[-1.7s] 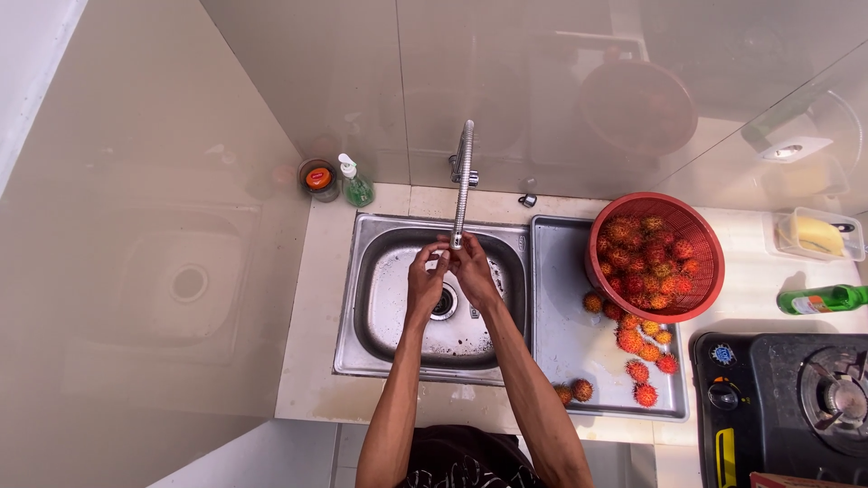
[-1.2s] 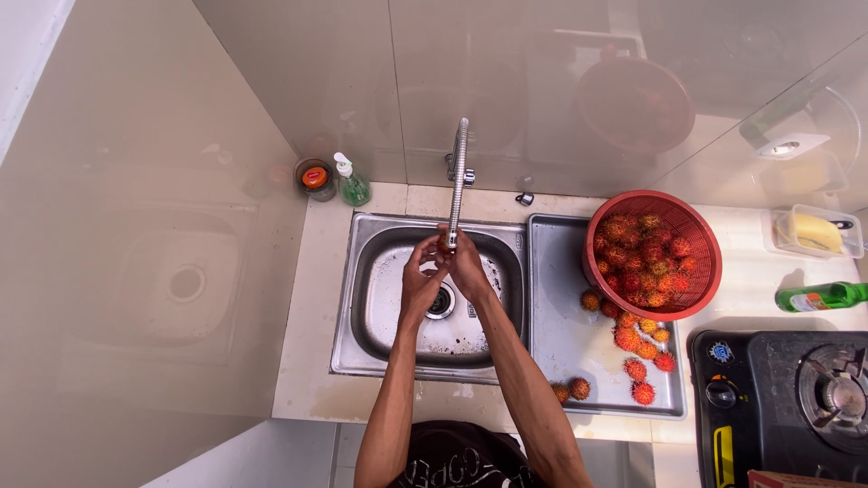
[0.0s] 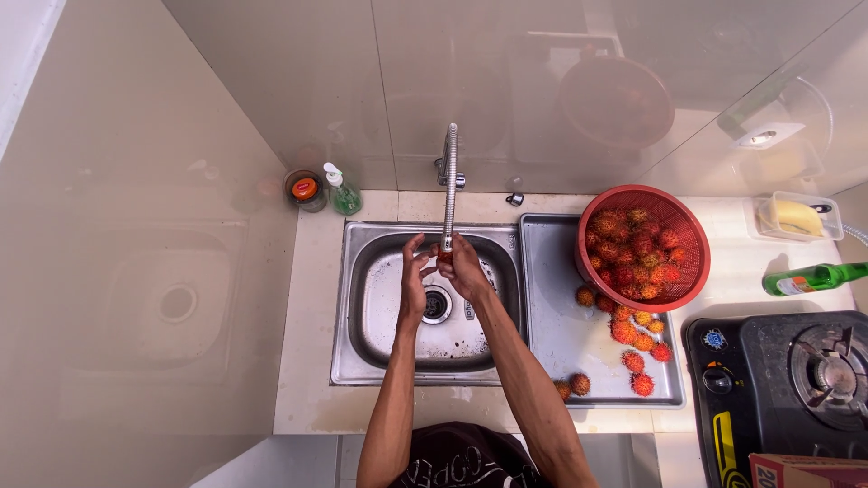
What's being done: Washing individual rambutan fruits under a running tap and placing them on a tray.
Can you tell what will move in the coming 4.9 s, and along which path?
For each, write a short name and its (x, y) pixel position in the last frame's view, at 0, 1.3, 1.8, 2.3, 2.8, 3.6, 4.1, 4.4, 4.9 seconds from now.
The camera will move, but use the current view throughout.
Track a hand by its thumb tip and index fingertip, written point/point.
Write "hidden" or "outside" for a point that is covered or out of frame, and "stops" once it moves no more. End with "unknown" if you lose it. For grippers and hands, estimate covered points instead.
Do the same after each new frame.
left hand: (426, 258)/(422, 234) (420, 247)/(421, 227) (419, 246)/(425, 225) (428, 249)/(425, 223) (441, 251)/(444, 235) (443, 252)/(451, 231) (440, 253)/(447, 235) (437, 252)/(444, 236) (421, 244)/(432, 237)
right hand: (450, 231)/(441, 238) (442, 237)/(432, 236) (438, 238)/(428, 236) (441, 239)/(431, 236) (449, 239)/(436, 244) (449, 255)/(444, 234) (445, 254)/(440, 236) (444, 254)/(439, 236) (440, 274)/(451, 251)

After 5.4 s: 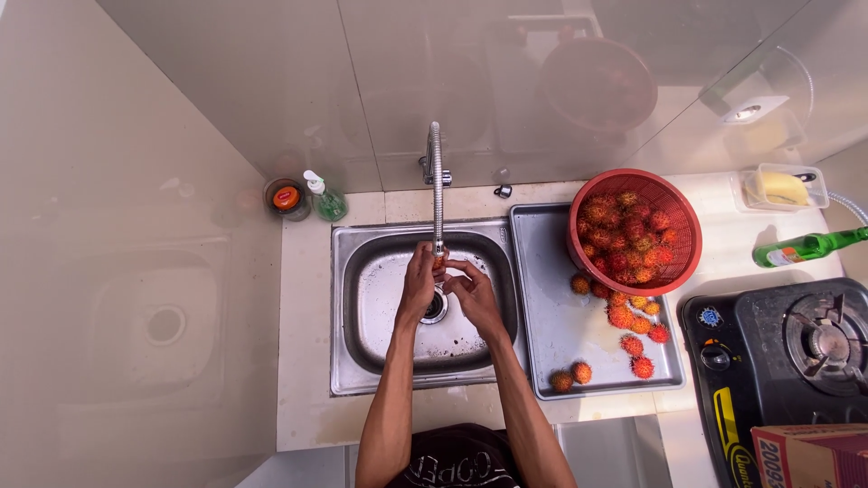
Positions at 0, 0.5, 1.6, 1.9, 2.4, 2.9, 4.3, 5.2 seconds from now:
right hand: (445, 277)/(444, 261) (447, 278)/(449, 253) (447, 256)/(444, 242) (444, 253)/(443, 243) (432, 258)/(434, 238) (421, 265)/(428, 235) (430, 263)/(429, 236) (448, 248)/(440, 229)

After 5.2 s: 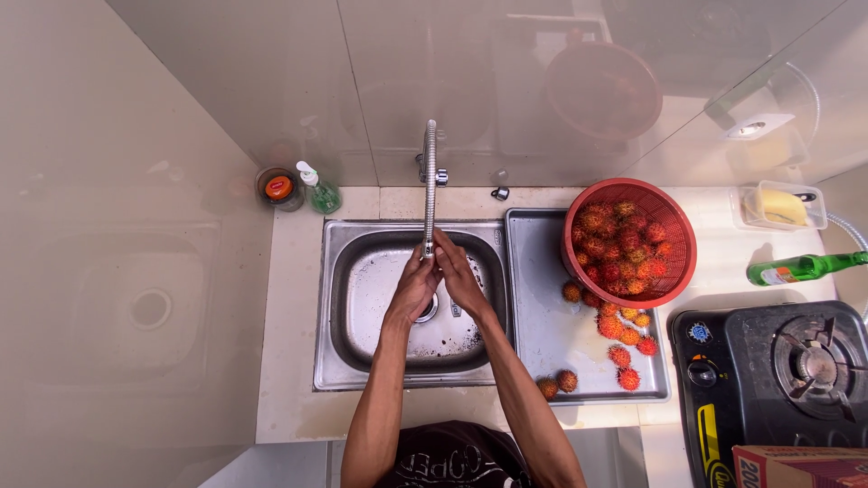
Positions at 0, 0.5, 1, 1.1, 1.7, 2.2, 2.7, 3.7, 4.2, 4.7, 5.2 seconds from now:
left hand: (434, 252)/(436, 240) (427, 243)/(436, 245) (431, 248)/(430, 249) (434, 252)/(437, 243) (421, 249)/(430, 242) (431, 253)/(445, 239) (418, 242)/(432, 239) (418, 241)/(430, 258) (419, 240)/(427, 232) (420, 234)/(434, 233) (416, 221)/(431, 247)
right hand: (439, 251)/(432, 230) (427, 285)/(442, 238) (435, 283)/(444, 246) (435, 284)/(443, 247) (441, 269)/(441, 250) (440, 270)/(442, 251) (441, 270)/(441, 256) (433, 274)/(433, 258) (441, 276)/(444, 256) stops

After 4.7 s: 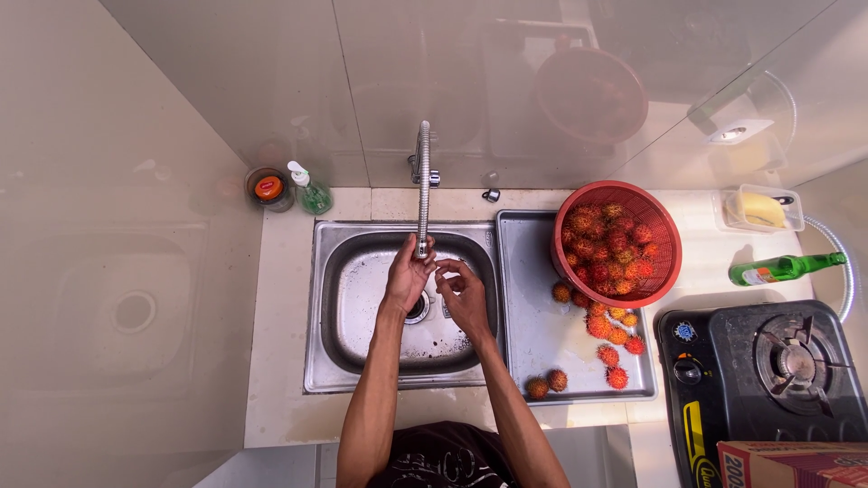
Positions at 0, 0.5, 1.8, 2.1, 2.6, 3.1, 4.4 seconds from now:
red rambutan: (422, 252) (418, 252) (427, 266) (446, 262) (459, 271) (419, 258) (421, 254)
left hand: (413, 235)/(426, 235) (409, 223)/(424, 248) (414, 248)/(425, 251) (363, 239)/(399, 212) (405, 234)/(420, 208) (390, 234)/(414, 241) (397, 237)/(417, 237)
right hand: (438, 278)/(436, 262) (439, 280)/(438, 262) (415, 268)/(425, 240) (442, 256)/(448, 246) (444, 265)/(443, 260) (422, 235)/(413, 239) (418, 239)/(415, 239)

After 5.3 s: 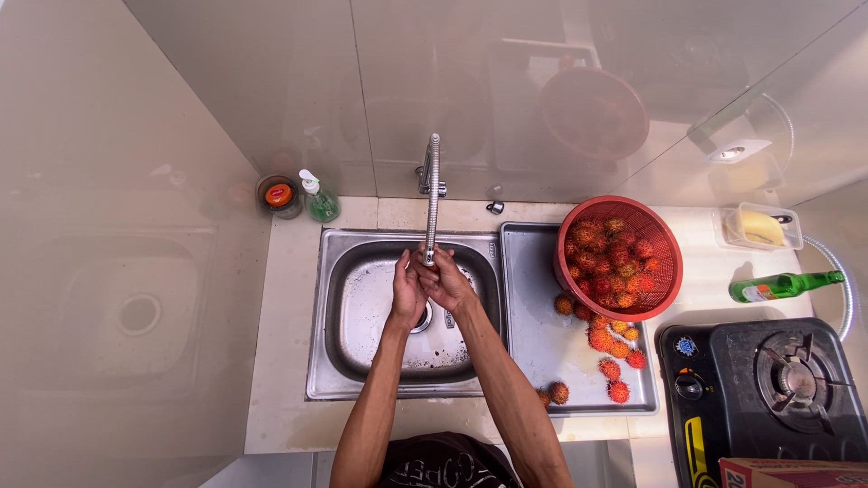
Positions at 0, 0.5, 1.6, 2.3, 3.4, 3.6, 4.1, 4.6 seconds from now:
red rambutan: (429, 262) (439, 257) (427, 261) (428, 264) (436, 261) (430, 272) (472, 271) (426, 265)
left hand: (410, 235)/(435, 250) (407, 250)/(428, 251) (413, 236)/(436, 256) (407, 247)/(422, 255) (384, 251)/(422, 241) (381, 256)/(413, 240) (444, 258)/(445, 227) (408, 259)/(412, 260)
right hand: (429, 250)/(429, 249) (429, 250)/(431, 248) (424, 254)/(431, 248) (422, 257)/(430, 249) (421, 264)/(433, 252) (417, 276)/(431, 263) (465, 259)/(459, 258) (412, 265)/(418, 252)

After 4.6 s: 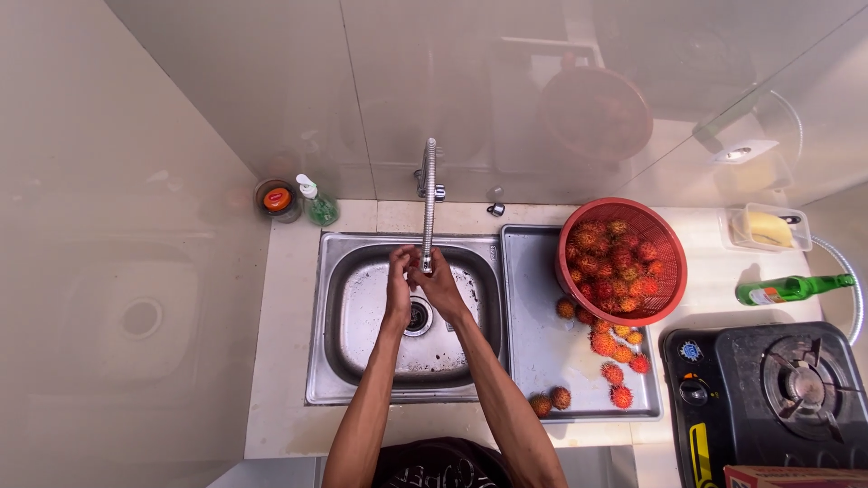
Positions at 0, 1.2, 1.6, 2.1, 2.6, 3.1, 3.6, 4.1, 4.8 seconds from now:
red rambutan: (422, 268) (556, 270) hidden hidden hidden hidden hidden hidden hidden
orange-red rambutan: (560, 397) (560, 397) (560, 397) (562, 400) (540, 342) (415, 266) (419, 268) (415, 259) (433, 260)
left hand: (405, 262)/(409, 263) (403, 327)/(402, 318) (419, 343)/(417, 333) (447, 359)/(446, 350) (424, 376)/(421, 365) (410, 337)/(404, 325) (424, 276)/(410, 246) (426, 264)/(408, 245) (432, 257)/(437, 247)
right hand: (408, 269)/(414, 256) (549, 274)/(562, 265) (614, 288)/(616, 275) (547, 403)/(548, 390) (554, 326)/(534, 332) (425, 257)/(410, 250) (426, 249)/(410, 258) (451, 292)/(439, 289) (476, 330)/(461, 328)

